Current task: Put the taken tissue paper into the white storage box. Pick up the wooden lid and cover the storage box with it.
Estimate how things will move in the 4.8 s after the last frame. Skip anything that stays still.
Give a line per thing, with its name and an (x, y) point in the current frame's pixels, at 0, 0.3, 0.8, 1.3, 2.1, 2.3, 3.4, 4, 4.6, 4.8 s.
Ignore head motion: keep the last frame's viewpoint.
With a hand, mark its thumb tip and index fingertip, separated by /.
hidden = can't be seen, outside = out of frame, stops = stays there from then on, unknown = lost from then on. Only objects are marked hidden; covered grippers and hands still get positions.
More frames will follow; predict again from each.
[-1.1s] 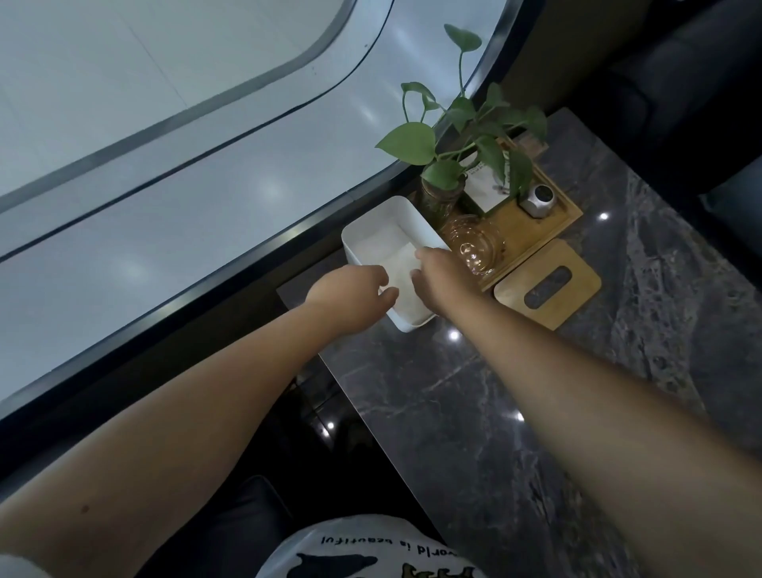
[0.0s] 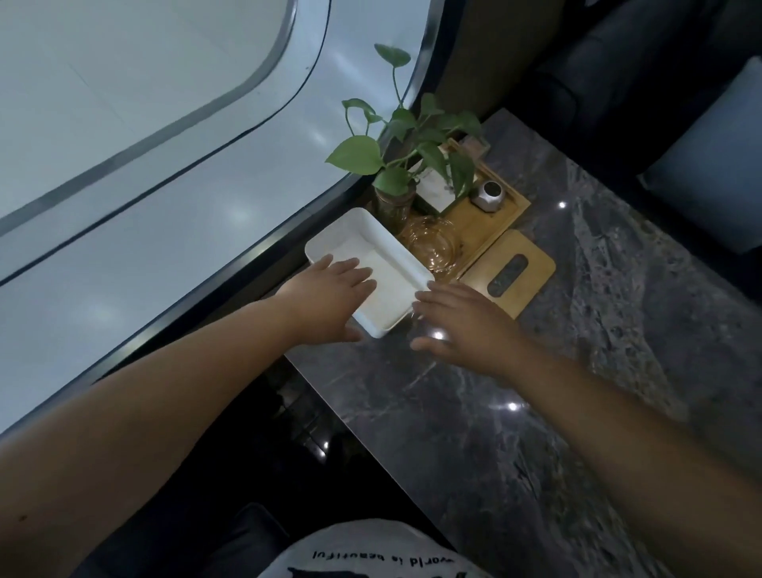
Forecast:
wooden slotted lid: (508, 275) (508, 275) (521, 292) (520, 334) (521, 377) (516, 378) (430, 315) (374, 262) (366, 261) (364, 260)
left hand: (365, 333)/(371, 278) (468, 348)/(468, 304) (480, 345)/(479, 306) (495, 399)/(492, 354) (498, 392)/(501, 396) (490, 387)/(484, 394) (428, 349)/(384, 308) (368, 290)/(327, 267) (362, 289)/(323, 266) (362, 289)/(320, 269)
right hand: (411, 341)/(414, 303) (496, 342)/(509, 326) (503, 364)/(507, 332) (522, 413)/(529, 372) (544, 395)/(541, 399) (552, 400)/(542, 404) (461, 307)/(465, 280) (393, 248)/(398, 226) (385, 244)/(391, 224) (384, 242)/(389, 223)

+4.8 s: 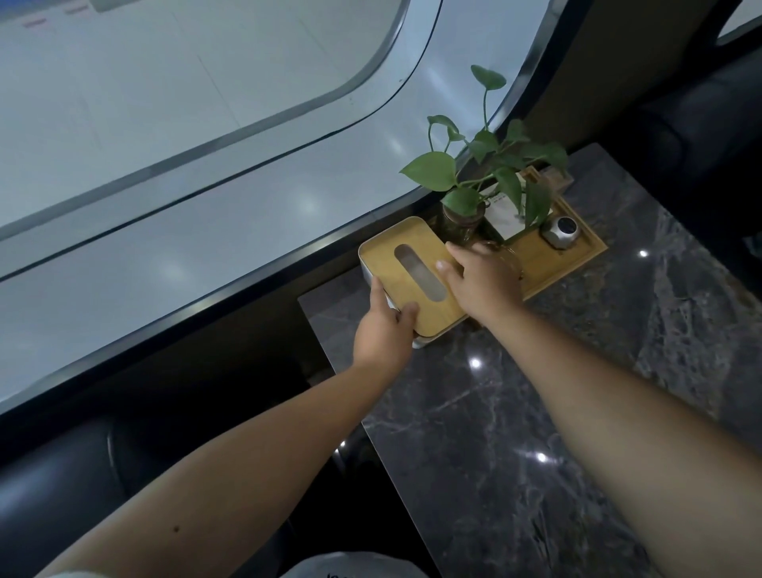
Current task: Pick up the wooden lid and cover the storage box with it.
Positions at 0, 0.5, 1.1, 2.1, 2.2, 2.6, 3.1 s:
left hand: (411, 301)/(374, 273) (412, 303)/(370, 273) (410, 304)/(371, 272) (407, 310)/(373, 275) (407, 311)/(374, 276) (408, 308)/(384, 269) (412, 301)/(390, 263)

